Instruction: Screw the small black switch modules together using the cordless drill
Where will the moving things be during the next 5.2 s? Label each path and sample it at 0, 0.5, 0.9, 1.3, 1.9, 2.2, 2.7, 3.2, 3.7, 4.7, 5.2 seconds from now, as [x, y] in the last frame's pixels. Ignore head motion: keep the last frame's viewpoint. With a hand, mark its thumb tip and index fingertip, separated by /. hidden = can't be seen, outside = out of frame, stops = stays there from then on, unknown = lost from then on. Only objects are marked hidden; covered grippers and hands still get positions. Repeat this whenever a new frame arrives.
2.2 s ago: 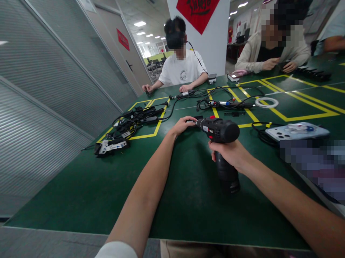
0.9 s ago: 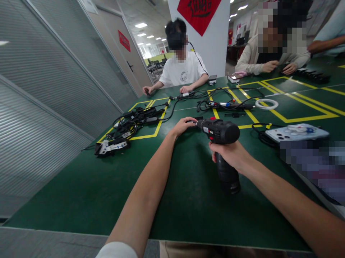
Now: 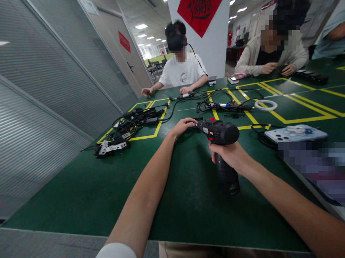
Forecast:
black and red cordless drill: [224, 145] [223, 145] [223, 145] [224, 146] [224, 145] [224, 145] [226, 144] [232, 142] [229, 143] stops
right hand: [209, 150]/[209, 149] [208, 149]/[208, 150] [208, 149]/[209, 149] [209, 149]/[209, 150] [209, 149]/[209, 149] [209, 148]/[209, 148] [210, 148]/[209, 147] [216, 148]/[213, 146] stops

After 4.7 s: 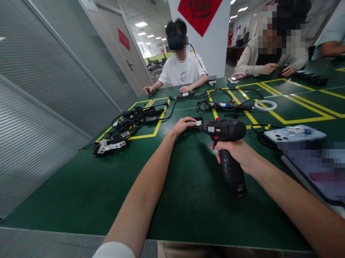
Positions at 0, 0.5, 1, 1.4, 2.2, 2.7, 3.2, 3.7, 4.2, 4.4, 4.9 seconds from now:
black and red cordless drill: [228, 143] [228, 143] [227, 144] [225, 147] stops
right hand: [215, 148]/[213, 148] [214, 148]/[213, 148] [214, 149]/[213, 148] [210, 152]/[211, 150] stops

